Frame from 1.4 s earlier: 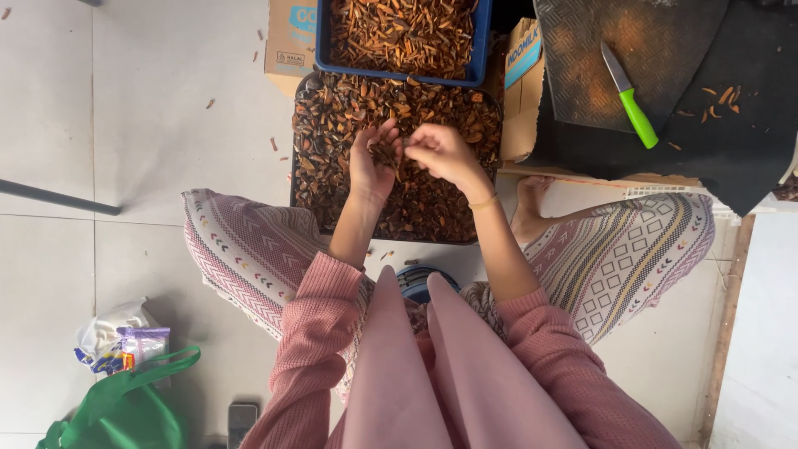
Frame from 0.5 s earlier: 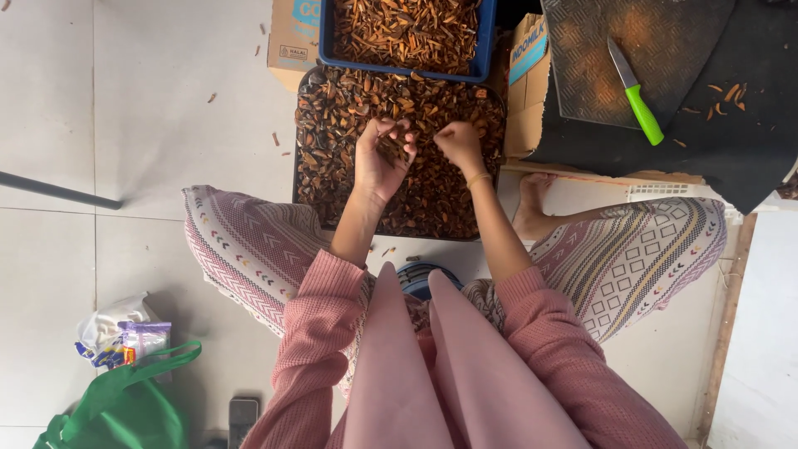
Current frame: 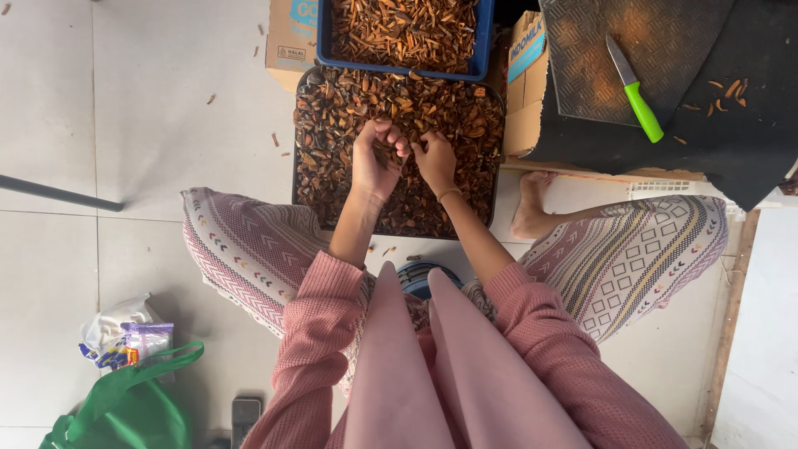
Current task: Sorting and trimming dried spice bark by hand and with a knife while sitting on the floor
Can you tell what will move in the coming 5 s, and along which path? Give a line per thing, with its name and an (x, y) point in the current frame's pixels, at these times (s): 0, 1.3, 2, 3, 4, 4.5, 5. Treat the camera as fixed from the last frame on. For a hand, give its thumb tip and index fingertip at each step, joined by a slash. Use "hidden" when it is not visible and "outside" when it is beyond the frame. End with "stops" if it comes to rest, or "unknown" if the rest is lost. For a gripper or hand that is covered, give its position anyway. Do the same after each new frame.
handful of dried bark pieces: (387, 152) (370, 147) (340, 153) (337, 153) (331, 153) (299, 157) (291, 159)
left hand: (390, 124)/(382, 134) (364, 121)/(375, 125) (329, 124)/(340, 130) (322, 128)/(339, 126) (318, 123)/(325, 137) (281, 129)/(291, 141) (272, 133)/(282, 141)
right hand: (415, 143)/(423, 138) (408, 115)/(405, 121) (419, 154)/(422, 153) (386, 129)/(388, 131) (385, 143)/(384, 140) (377, 120)/(378, 125) (366, 133)/(366, 137)

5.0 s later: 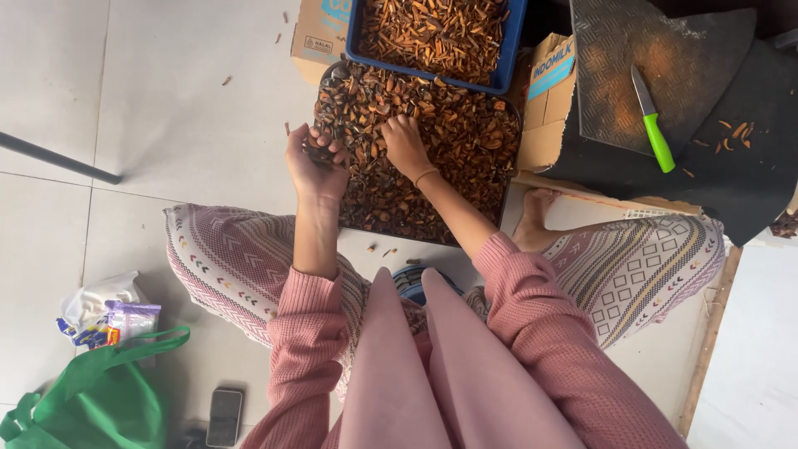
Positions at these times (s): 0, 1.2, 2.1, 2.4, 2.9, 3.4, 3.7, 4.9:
handful of dried bark pieces: (320, 155) (384, 149) (378, 142) (379, 142) (372, 144) (349, 155) stops
left hand: (305, 126)/(315, 135) (379, 120)/(382, 134) (369, 113)/(373, 124) (372, 112)/(376, 123) (365, 114)/(368, 125) (339, 126)/(345, 136) (335, 128)/(342, 139) (346, 129)/(361, 126)
right hand: (387, 136)/(387, 139) (485, 148)/(488, 145) (449, 145)/(457, 138) (457, 161)/(455, 161) (433, 187)/(436, 193) (393, 201)/(389, 198) (387, 197)/(389, 198) (358, 166)/(359, 157)

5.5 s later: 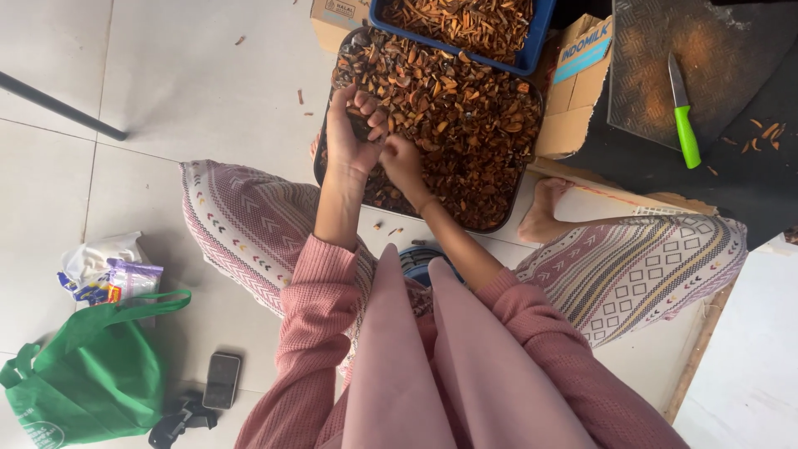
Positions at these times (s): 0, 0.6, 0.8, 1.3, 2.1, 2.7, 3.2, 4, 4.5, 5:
handful of dried bark pieces: (359, 123) (351, 122) (346, 121) (345, 121) (417, 128) (414, 136) (420, 132) (423, 133) (420, 131) (413, 130)
left hand: (354, 85)/(357, 104) (342, 86)/(348, 101) (336, 86)/(341, 101) (333, 86)/(340, 100) (418, 96)/(439, 97) (421, 101)/(419, 119) (423, 101)/(423, 115) (423, 103)/(426, 116) (420, 102)/(423, 114) (413, 99)/(416, 110)
right hand: (385, 150)/(381, 156) (353, 176)/(359, 181) (355, 175)/(360, 162) (392, 155)/(396, 152) (457, 131)/(436, 133) (494, 170)/(490, 164) (477, 177)/(484, 165) (478, 175)/(485, 178) (470, 179)/(470, 179) (427, 187)/(433, 176)

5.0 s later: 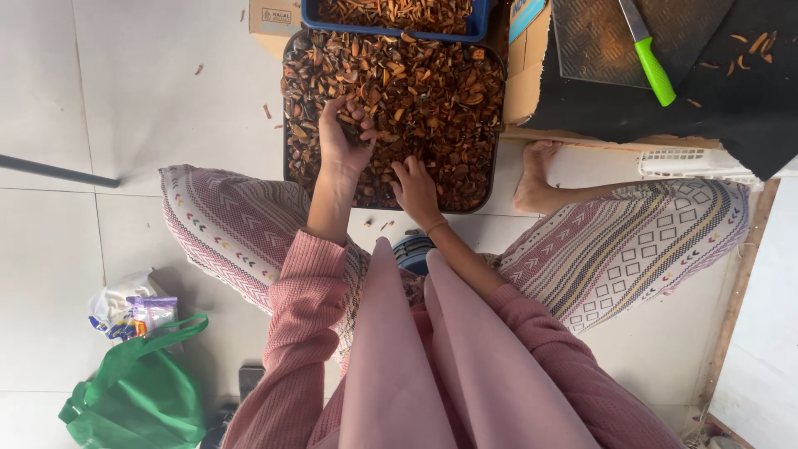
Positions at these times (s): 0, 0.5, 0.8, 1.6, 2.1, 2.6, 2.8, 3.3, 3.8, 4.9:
handful of dried bark pieces: (352, 130) (339, 133) (336, 126) (362, 69) hidden hidden hidden hidden hidden hidden
left hand: (344, 98)/(350, 109) (331, 103)/(337, 112) (325, 96)/(338, 100) (358, 43)/(370, 31) outside (389, 123)/(376, 108) (375, 128)/(351, 116) (391, 129)/(368, 112) (381, 126)/(362, 113) (425, 95)/(425, 87)
right hand: (393, 180)/(395, 168) (403, 168)/(402, 165) (387, 152)/(392, 149) (564, 144)/(565, 136) (489, 167)/(485, 167) (465, 111)/(466, 105) (454, 95)/(479, 72) (386, 119)/(398, 93) (356, 160)/(353, 140) (431, 103)/(428, 104)

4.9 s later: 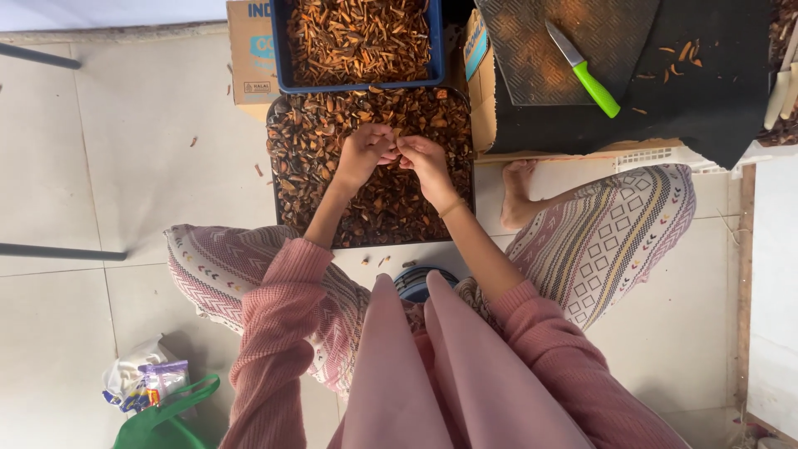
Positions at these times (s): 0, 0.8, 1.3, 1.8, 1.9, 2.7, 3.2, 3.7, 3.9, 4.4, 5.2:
green-handled knife: (581, 69) (589, 59) (571, 71) (555, 97) (554, 100) (544, 107) (545, 102) (550, 110) (547, 116) (546, 100) (552, 104)
single piece of dried bark: (395, 141) (524, 76) (531, 77) (537, 76) (538, 77) (539, 80) (542, 77) stops
left hand: (391, 138)/(391, 130) (521, 74)/(517, 61) (535, 80)/(529, 71) (541, 87)/(537, 70) (543, 85)/(538, 70) (541, 84)/(540, 72) (546, 82)/(542, 72) (542, 82)/(539, 75) (542, 83)/(540, 76) (543, 79)/(539, 71) (542, 79)/(541, 66)
right hand: (398, 143)/(397, 144) (584, 90)/(595, 81) (579, 73)/(578, 84) (561, 105)/(556, 116) (560, 109)/(557, 116) (544, 111)/(543, 123) (544, 105)/(543, 118) (554, 112)/(551, 128) (549, 119)/(550, 130) (545, 107)/(542, 119) (560, 109)/(555, 129)

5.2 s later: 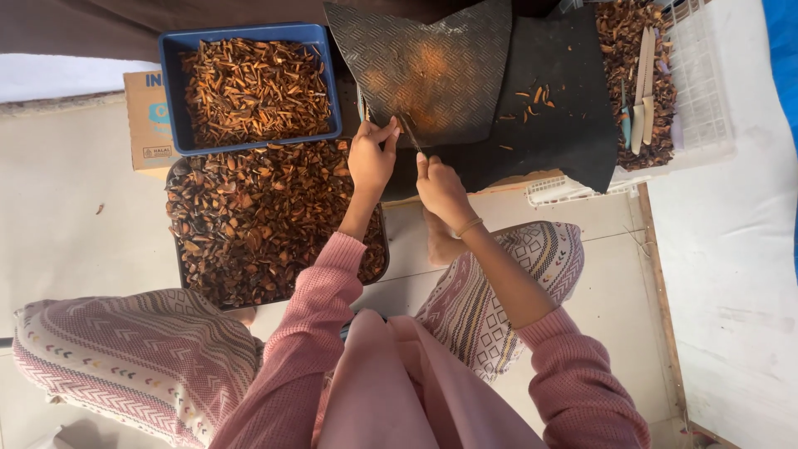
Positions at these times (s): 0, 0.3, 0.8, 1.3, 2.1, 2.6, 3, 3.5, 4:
right hand: (419, 156)/(426, 173) (416, 157)/(421, 174) (406, 160)/(417, 167) (411, 162)/(421, 174) (410, 158)/(419, 173) (408, 151)/(413, 171) (406, 151)/(410, 173) (408, 152)/(412, 173) (406, 151)/(402, 174)

